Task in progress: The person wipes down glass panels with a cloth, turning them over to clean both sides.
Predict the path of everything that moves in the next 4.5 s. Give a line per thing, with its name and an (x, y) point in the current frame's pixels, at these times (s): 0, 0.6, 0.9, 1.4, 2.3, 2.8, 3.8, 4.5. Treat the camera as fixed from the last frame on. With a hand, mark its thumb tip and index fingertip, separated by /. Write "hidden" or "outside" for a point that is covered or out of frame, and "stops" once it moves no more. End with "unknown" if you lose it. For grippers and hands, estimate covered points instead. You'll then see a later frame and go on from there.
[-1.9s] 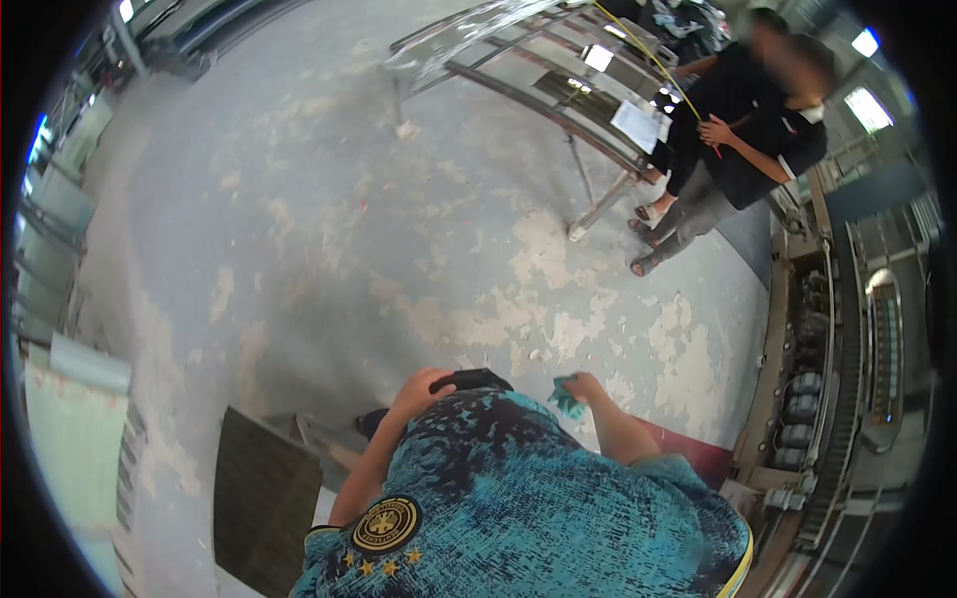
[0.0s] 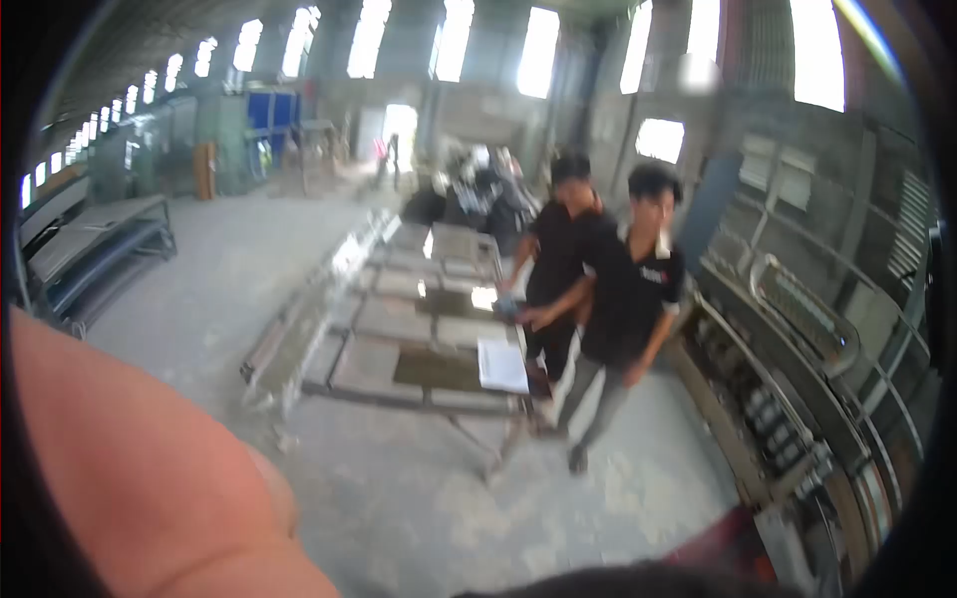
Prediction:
teal cleaning cloth: hidden (626, 572) (636, 533) (662, 435) (674, 318) (634, 265) (532, 230) (451, 247)

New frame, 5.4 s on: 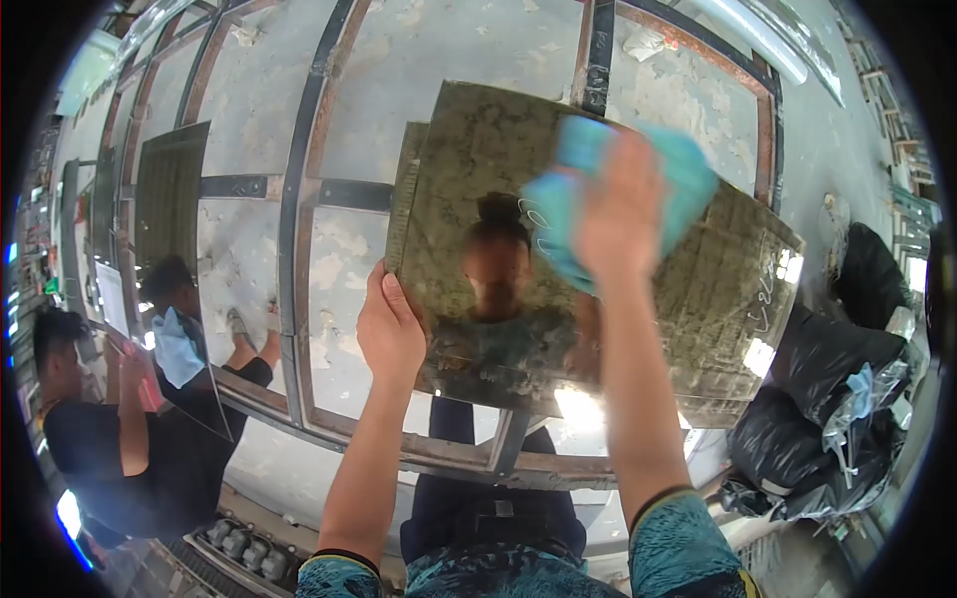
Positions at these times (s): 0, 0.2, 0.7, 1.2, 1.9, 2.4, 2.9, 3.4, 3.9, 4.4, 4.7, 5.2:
teal cleaning cloth: (613, 194) (445, 156) (748, 300) (463, 248) (713, 316) (676, 374) (710, 377) (455, 294) (689, 371) (530, 280) (706, 286) (736, 397)
left hand: (390, 277)/(391, 267) (389, 277)/(386, 264) (388, 275)/(390, 267) (401, 287)/(381, 263) (387, 275)/(378, 261) (386, 276)/(377, 261) (382, 275)/(378, 260) (371, 279)/(381, 264) (345, 295)/(370, 258) (377, 292)/(388, 248) (414, 282)/(385, 243) (418, 278)/(389, 243)
right hand: (593, 181)/(631, 139) (400, 138)/(413, 81) (749, 278)/(774, 257) (465, 278)/(482, 208) (699, 327)/(731, 283) (651, 365)/(701, 348) (683, 380)/(721, 351) (420, 354)/(409, 294) (659, 386)/(701, 344) (491, 355)/(510, 290) (683, 296)/(720, 257) (747, 388)/(760, 383)

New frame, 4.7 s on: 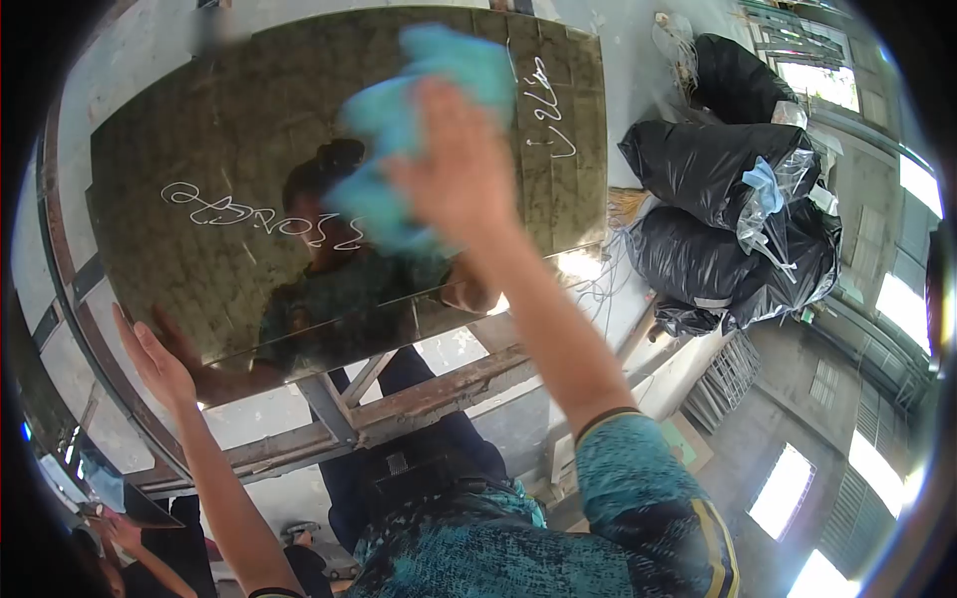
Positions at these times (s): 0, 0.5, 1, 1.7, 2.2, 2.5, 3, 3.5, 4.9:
teal cleaning cloth: (419, 135) (582, 242) (586, 222) (599, 221) (602, 220) (621, 216) (620, 268) (619, 346) (573, 484)
dark glass panel with white writing: (359, 182) (359, 182) (367, 182) (380, 191) (381, 190) (371, 202) (345, 226) (382, 455) (402, 457)
left hand: (134, 327)/(115, 305) (138, 320)/(114, 304) (147, 308)/(123, 308) (134, 304)/(120, 310) (133, 299)/(122, 310) (114, 306)/(114, 317) (103, 426)/(120, 392) (153, 543)/(191, 542) (209, 588)/(230, 585)
right hand: (388, 164)/(424, 91) (589, 226)/(610, 213) (604, 183)/(604, 194) (611, 183)/(607, 187) (616, 183)/(609, 179) (630, 175)/(619, 174) (658, 225)/(637, 215) (666, 359)/(642, 378) (623, 466)/(586, 464)

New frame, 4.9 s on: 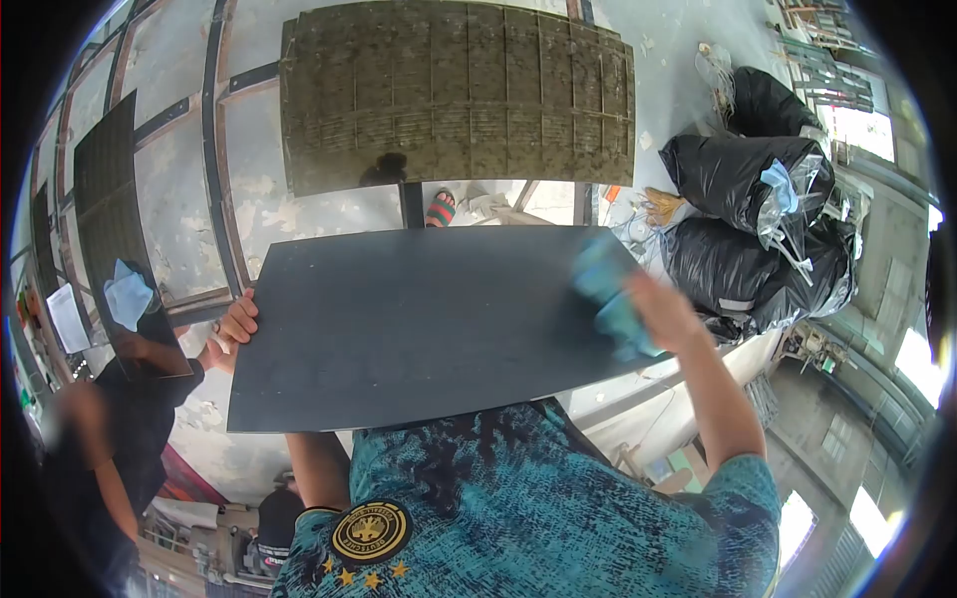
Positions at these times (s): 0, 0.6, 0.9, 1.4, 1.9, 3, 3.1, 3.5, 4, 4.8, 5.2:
teal cleaning cloth: (613, 296) (310, 309) (497, 243) (309, 257) (367, 260) (301, 291) (339, 348) (605, 304) (617, 261) (641, 312) (629, 331)
dark glass panel with white writing: (449, 326) (415, 320) (387, 326) (368, 342) (354, 335) (351, 350) (349, 344) (390, 323) (419, 323) (441, 331) (451, 327)
left hand: (215, 339)/(242, 344) (215, 329)/(237, 338) (224, 345)/(247, 353) (217, 336)/(243, 340) (220, 338)/(243, 347) (205, 358)/(202, 300) (207, 355)/(211, 304) (209, 337)/(241, 339) (210, 332)/(241, 334) (212, 329)/(241, 326) (206, 327)/(237, 326)
right hand: (654, 275)/(623, 275) (293, 336)/(276, 297) (464, 261)/(456, 231) (284, 284)/(274, 254) (341, 280)/(329, 248) (307, 332)/(282, 305) (358, 384)/(328, 351) (572, 321)/(573, 290) (589, 268)/(595, 251) (638, 341)/(637, 307) (651, 356)/(640, 322)

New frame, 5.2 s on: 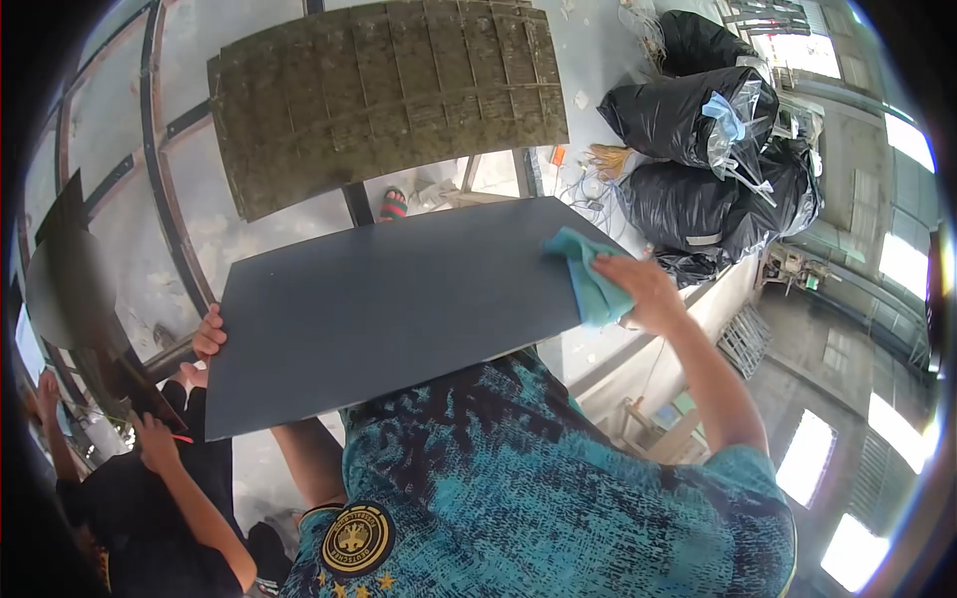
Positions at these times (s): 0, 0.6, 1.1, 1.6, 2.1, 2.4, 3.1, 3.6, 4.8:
teal cleaning cloth: (591, 277) (615, 225) (623, 189) (527, 163) (391, 309) (358, 423) outside outside hidden
dark glass panel with white writing: (411, 306) (412, 271) (423, 196) (215, 250) outside outside outside outside (117, 565)
left hand: (189, 363)/(216, 355) (166, 326)/(198, 320) (137, 290)/(156, 251) unknown
right hand: (619, 297)/(598, 265) (621, 240)/(620, 221) (610, 197)/(616, 175) (526, 153)/(505, 142) (382, 312)/(357, 307) (350, 439)/(328, 418) outside outside unknown

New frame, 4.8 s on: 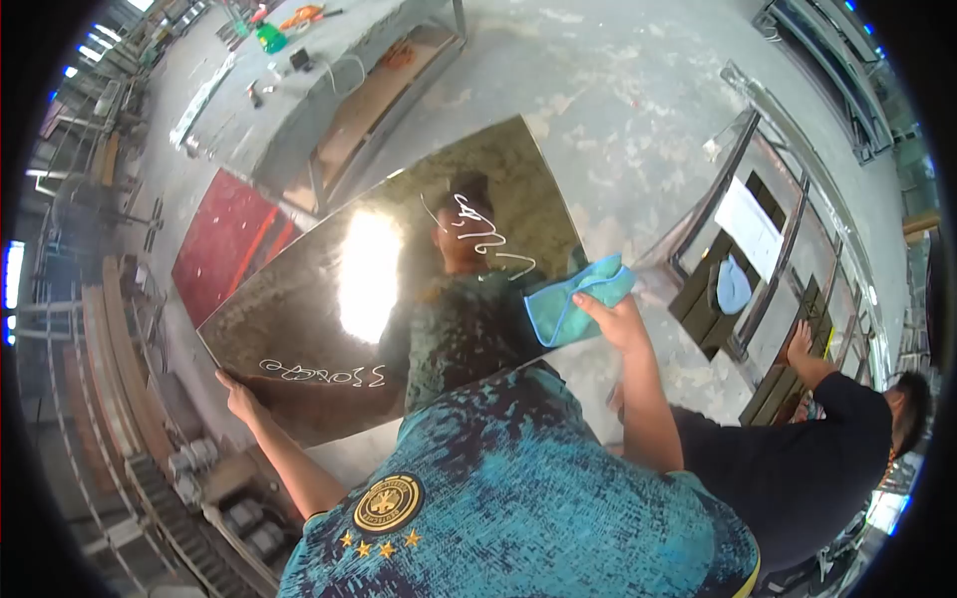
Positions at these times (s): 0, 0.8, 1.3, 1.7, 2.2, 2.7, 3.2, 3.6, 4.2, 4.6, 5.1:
teal cleaning cloth: (577, 302) (535, 26) outside outside outside outside stops
dark glass panel with white writing: (411, 284) (410, 31) outside outside outside outside outside outside outside stops
left hand: (216, 368)/(239, 382) (255, 96)/(268, 113) (311, 6)/(311, 18) outside outside outside outside outside outside stops
right hand: (578, 297)/(581, 285) (531, 20)/(537, 27) outside outside outside outside stops

